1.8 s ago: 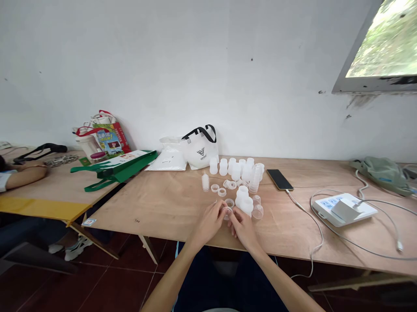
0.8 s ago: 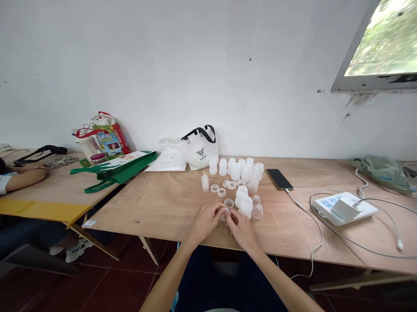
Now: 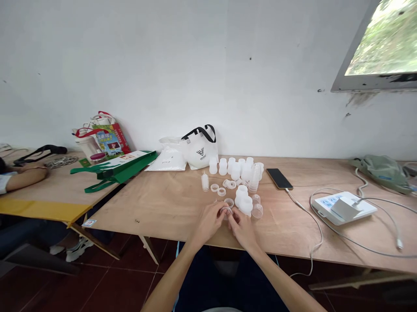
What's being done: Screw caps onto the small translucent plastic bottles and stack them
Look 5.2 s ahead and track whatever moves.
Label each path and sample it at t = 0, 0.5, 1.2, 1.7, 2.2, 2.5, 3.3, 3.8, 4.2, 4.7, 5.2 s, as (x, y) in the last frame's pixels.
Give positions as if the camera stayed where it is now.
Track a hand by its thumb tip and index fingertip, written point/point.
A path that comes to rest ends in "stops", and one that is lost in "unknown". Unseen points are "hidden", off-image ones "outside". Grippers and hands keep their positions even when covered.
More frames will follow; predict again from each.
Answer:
translucent screw collar with teat: (227, 213) (226, 213) (225, 212) (225, 213) (225, 212) (224, 211) (226, 211) (223, 204) (217, 197) (220, 197) (226, 203)
left hand: (225, 210)/(230, 212) (224, 208)/(231, 211) (224, 210)/(228, 212) (226, 210)/(227, 214) (225, 211)/(229, 213) (223, 209)/(228, 207) (229, 210)/(233, 207) (223, 205)/(220, 187) (218, 200)/(218, 193) (221, 200)/(220, 195) (228, 205)/(224, 201)
right hand: (227, 211)/(229, 222) (226, 210)/(229, 223) (225, 211)/(224, 221) (226, 210)/(225, 221) (225, 211)/(220, 217) (225, 211)/(222, 217) (226, 210)/(221, 213) (225, 215)/(227, 202) (246, 202)/(248, 197) (241, 211)/(244, 204) (235, 212)/(234, 199)

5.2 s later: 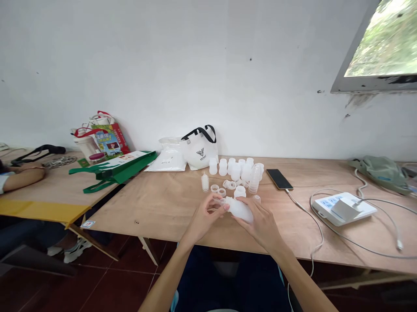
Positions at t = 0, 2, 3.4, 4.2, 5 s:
left hand: (228, 206)/(225, 202) (219, 199)/(218, 201) (216, 202)/(215, 207) (214, 199)/(216, 204) (224, 212)/(224, 208)

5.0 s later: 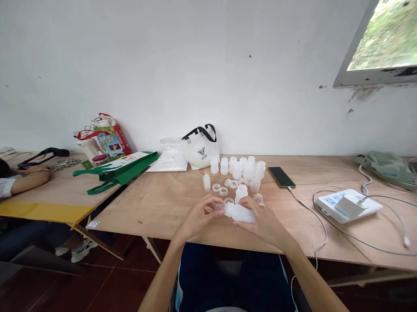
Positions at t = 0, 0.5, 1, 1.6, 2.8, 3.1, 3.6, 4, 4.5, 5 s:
translucent screw collar with teat: (228, 210) (227, 211) (226, 207) (224, 203) (231, 211) (227, 206) (225, 207) (238, 203) (232, 213) (225, 207)
translucent plastic bottle: (243, 214) (242, 215) (236, 216) (229, 217) (232, 219) (230, 217) (230, 216) (244, 209) (240, 219) (240, 213)
clear dome cap: hidden hidden hidden (260, 209) (242, 208) (228, 201) (219, 204) (202, 190) (226, 210) (217, 204)
left hand: (226, 211)/(226, 207) (226, 209)/(225, 211) (225, 203)/(225, 199) (230, 207)/(229, 197) (244, 221)/(243, 201) (232, 209)/(228, 194) (227, 205)/(219, 196) (210, 192)/(205, 187) (237, 218)/(234, 210) (229, 208)/(223, 202)

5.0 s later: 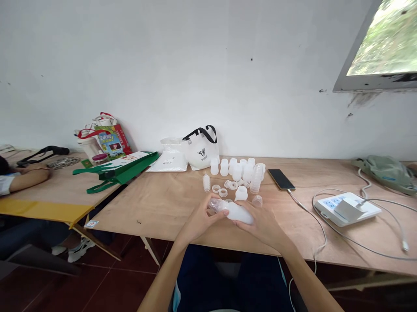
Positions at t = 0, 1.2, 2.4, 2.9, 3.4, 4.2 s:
translucent screw collar with teat: (225, 208) (223, 211) (189, 188) (194, 174) stops
translucent plastic bottle: (240, 214) (238, 219) (191, 196) (195, 182) stops
clear dome cap: (217, 205) (217, 207) (187, 181) (193, 169) stops
left hand: (228, 210)/(222, 203) (230, 212)/(219, 200) (194, 188)/(188, 181) (198, 176)/(195, 170) (197, 176)/(188, 167) (213, 208)/(212, 214)
right hand: (234, 220)/(233, 205) (230, 223)/(227, 206) (240, 211)/(236, 197) (242, 210)/(238, 195) (246, 208)/(242, 193) (260, 195)/(256, 191)

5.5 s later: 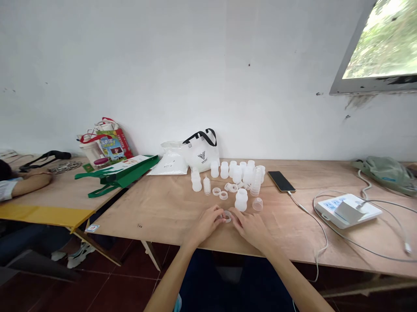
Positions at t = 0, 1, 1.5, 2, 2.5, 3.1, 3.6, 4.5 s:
translucent screw collar ring: (226, 217) (228, 209) (230, 209) (229, 214) stops
clear silicone teat: (219, 217) (216, 207) (215, 205) (220, 212) (223, 216) (226, 218) stops
left hand: (225, 218)/(226, 222) (217, 208)/(223, 205) (216, 202)/(219, 203) (223, 210)/(223, 205) (226, 214)/(225, 212) (231, 216)/(226, 221) (231, 214)/(230, 217) (230, 211)/(228, 214)
right hand: (233, 217)/(229, 214) (231, 214)/(231, 215) (229, 215)/(231, 216) (229, 219)/(232, 221) (228, 221)/(228, 212) (225, 225)/(225, 215) (225, 223)/(223, 213) (226, 221)/(223, 209)

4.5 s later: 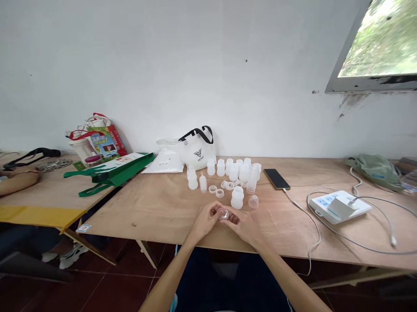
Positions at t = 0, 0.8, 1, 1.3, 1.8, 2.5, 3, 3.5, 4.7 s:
translucent screw collar ring: (224, 214) (229, 209) (223, 213) (226, 213) (226, 214) (226, 210) (224, 214) (221, 210) (214, 196)
clear silicone teat: (224, 214) (229, 209) (223, 211) (225, 212) (226, 212) (226, 209) (224, 212) (221, 210) (214, 195)
left hand: (226, 209)/(224, 212) (226, 205)/(226, 206) (224, 206)/(225, 208) (226, 208)/(227, 210) (226, 209)/(230, 212) (226, 208)/(231, 208) (223, 210)/(226, 212) (221, 208)/(220, 207) (215, 199)/(211, 186)
right hand: (222, 220)/(219, 208) (223, 214)/(228, 208) (225, 211)/(227, 213) (226, 211)/(226, 212) (227, 211)/(230, 213) (228, 210)/(227, 209) (225, 212)/(227, 213) (223, 212)/(225, 215) (243, 199)/(242, 192)

